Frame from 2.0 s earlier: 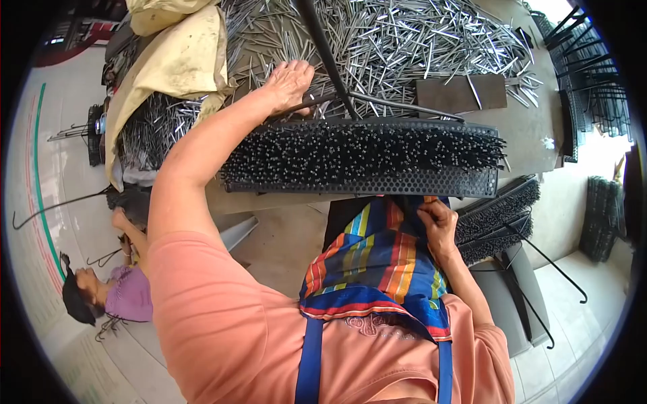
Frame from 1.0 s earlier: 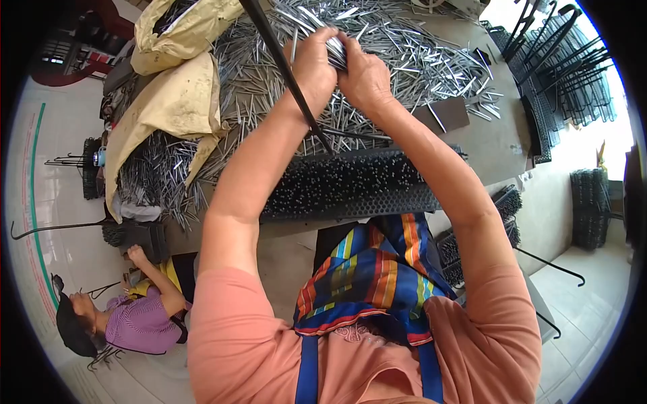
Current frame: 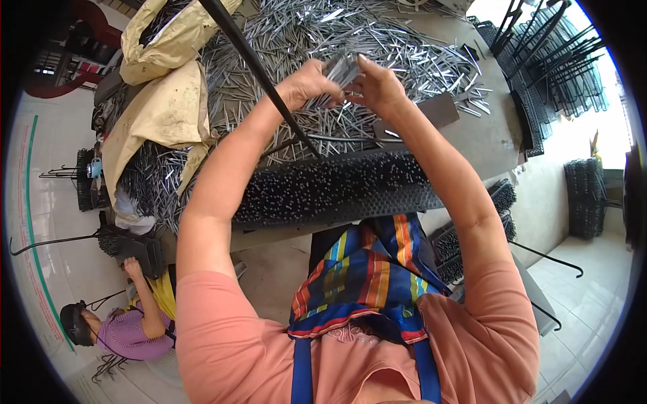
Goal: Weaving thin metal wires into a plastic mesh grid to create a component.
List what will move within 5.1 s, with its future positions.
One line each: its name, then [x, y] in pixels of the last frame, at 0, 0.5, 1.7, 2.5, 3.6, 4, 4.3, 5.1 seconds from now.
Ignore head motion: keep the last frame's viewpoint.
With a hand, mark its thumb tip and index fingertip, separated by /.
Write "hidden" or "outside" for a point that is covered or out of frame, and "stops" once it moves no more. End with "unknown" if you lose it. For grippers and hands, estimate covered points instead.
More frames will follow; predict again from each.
bundle of thin metal wires: [339, 77] [247, 170] [369, 239] [372, 247] [363, 238] [362, 237] [361, 238] [367, 233]
left hand: [340, 92]/[341, 86] [276, 175]/[275, 155] [382, 245]/[382, 233] [383, 255]/[386, 240] [376, 243]/[373, 241] [376, 242]/[375, 235] [377, 242]/[377, 232] [379, 242]/[379, 232]
right hand: [359, 52]/[341, 64] [376, 163]/[372, 145] [386, 225]/[389, 227] [394, 232]/[394, 234] [382, 188]/[383, 183] [382, 198]/[383, 194] [387, 215]/[389, 215] [398, 187]/[398, 187]

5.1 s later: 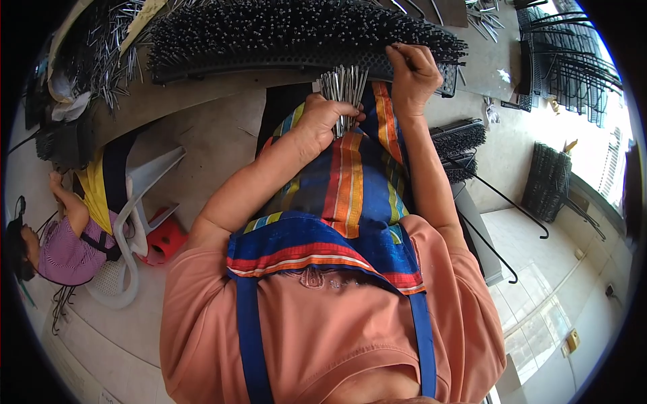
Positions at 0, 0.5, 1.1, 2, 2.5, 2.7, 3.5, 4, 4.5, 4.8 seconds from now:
bundle of thin metal wires: [343, 97] [342, 96] [333, 97] [337, 95] [335, 96] [336, 96] [338, 97] [314, 102] stops
left hand: [356, 110]/[357, 99] [358, 110]/[359, 95] [348, 107]/[347, 105] [355, 104]/[355, 94] [350, 106]/[350, 102] [351, 106]/[352, 101] [352, 110]/[355, 100] [333, 109]/[336, 103] [326, 105]/[327, 106] [328, 107]/[328, 107]
right hand: [396, 49]/[398, 47] [365, 85]/[367, 85] [385, 48]/[389, 44] [377, 62]/[379, 58] [404, 48]/[404, 42] [400, 50]/[400, 44] [392, 51]/[393, 45] [374, 63]/[374, 62] [346, 46]/[349, 41] [343, 45]/[345, 39]

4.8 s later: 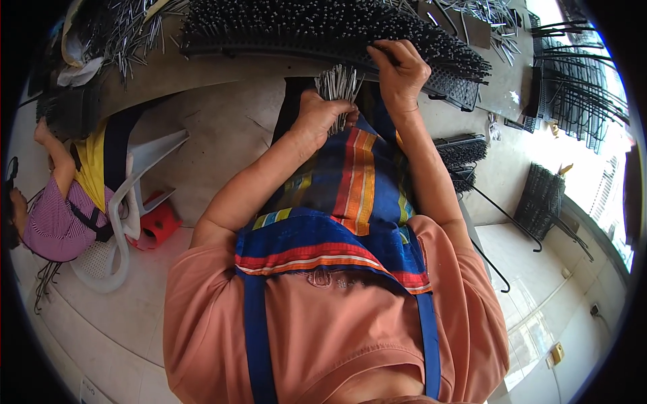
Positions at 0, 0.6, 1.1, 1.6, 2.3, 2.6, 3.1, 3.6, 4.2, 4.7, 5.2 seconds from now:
bundle of thin metal wires: [338, 95] [344, 97] [336, 92] [345, 92] [354, 99] [347, 92] [353, 93] [357, 92] [354, 93] [358, 95] [336, 95]
left hand: [353, 104]/[353, 104] [357, 107]/[362, 96] [354, 103]/[356, 96] [359, 102]/[360, 100] [367, 109]/[372, 97] [364, 102]/[365, 97] [368, 102]/[370, 100] [373, 103]/[375, 98] [371, 101]/[372, 97] [372, 103]/[376, 98] [354, 97]/[357, 95]
right hand: [378, 47]/[381, 42] [374, 73]/[380, 60] [396, 70]/[395, 71] [396, 48]/[399, 45] [372, 87]/[374, 88] [402, 74]/[402, 74] [409, 59]/[413, 55] [402, 59]/[405, 56] [432, 59]/[433, 59] [413, 66]/[417, 55] [374, 82]/[376, 87]

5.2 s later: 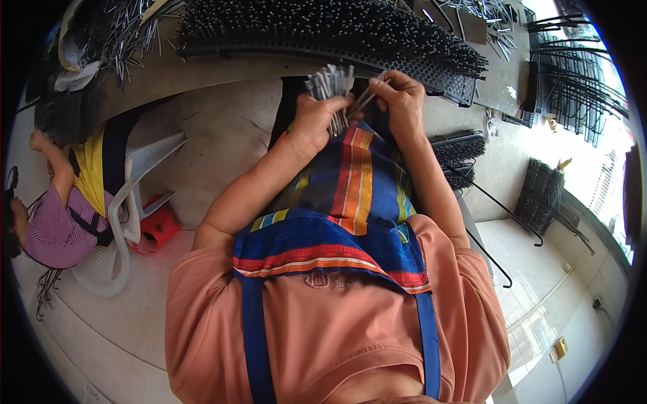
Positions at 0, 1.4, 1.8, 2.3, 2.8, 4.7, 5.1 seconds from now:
left hand: [350, 98]/[353, 95] [344, 99]/[347, 95] [343, 101]/[346, 96] [343, 100]/[346, 95] [344, 99]/[347, 90] [344, 111]/[349, 105] [347, 106]/[349, 101]
right hand: [370, 82]/[372, 87] [383, 46]/[383, 43] [374, 46]/[375, 41] [359, 46]/[356, 30] [361, 52]/[359, 34] [372, 54]/[374, 47] [370, 48]/[368, 42]

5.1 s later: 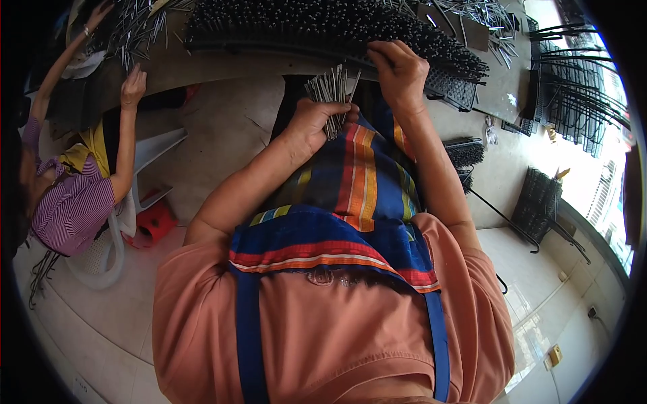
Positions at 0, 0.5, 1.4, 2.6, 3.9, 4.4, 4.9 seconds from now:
bundle of thin metal wires: [331, 99] [331, 96] [338, 100] [344, 100] stops
left hand: [349, 106]/[351, 102] [345, 102]/[350, 96] [352, 106]/[355, 103] [361, 99]/[365, 96] [357, 107]/[362, 100] [362, 111]/[366, 103] [360, 109]/[365, 106]
right hand: [373, 49]/[371, 43] [366, 50]/[362, 35] [389, 53]/[393, 49] [384, 79]/[384, 80] [386, 60]/[385, 49] [386, 78]/[386, 73] [422, 72]/[422, 71]

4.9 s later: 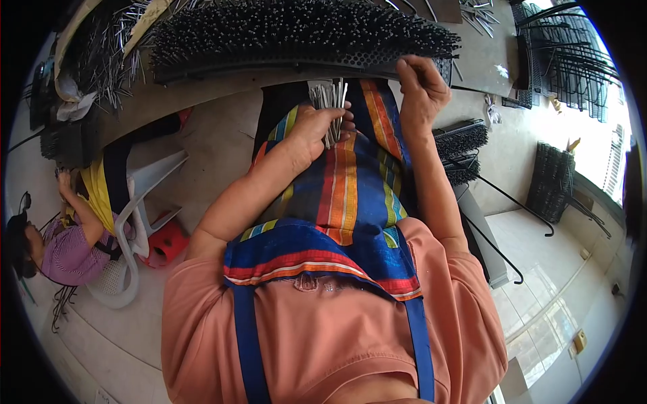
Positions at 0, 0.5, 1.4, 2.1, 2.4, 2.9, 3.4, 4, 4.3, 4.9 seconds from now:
bundle of thin metal wires: [330, 107] [338, 114] [332, 128] [329, 111] [331, 104] [338, 110] [328, 122] [328, 122] [334, 110] [353, 102]
left hand: [345, 110]/[350, 106] [351, 121]/[356, 115] [345, 130]/[349, 124] [345, 114]/[348, 110] [346, 105]/[348, 100] [357, 109]/[361, 103] [343, 126]/[348, 122] [344, 126]/[347, 127] [349, 115]/[353, 111] [369, 101]/[374, 97]
right hand: [400, 62]/[400, 61] [378, 53]/[382, 49] [387, 54]/[388, 51] [366, 55]/[368, 49] [363, 56]/[355, 42] [367, 87]/[367, 88] [384, 54]/[386, 51] [376, 58]/[377, 53] [377, 54]/[377, 49] [375, 85]/[378, 87]

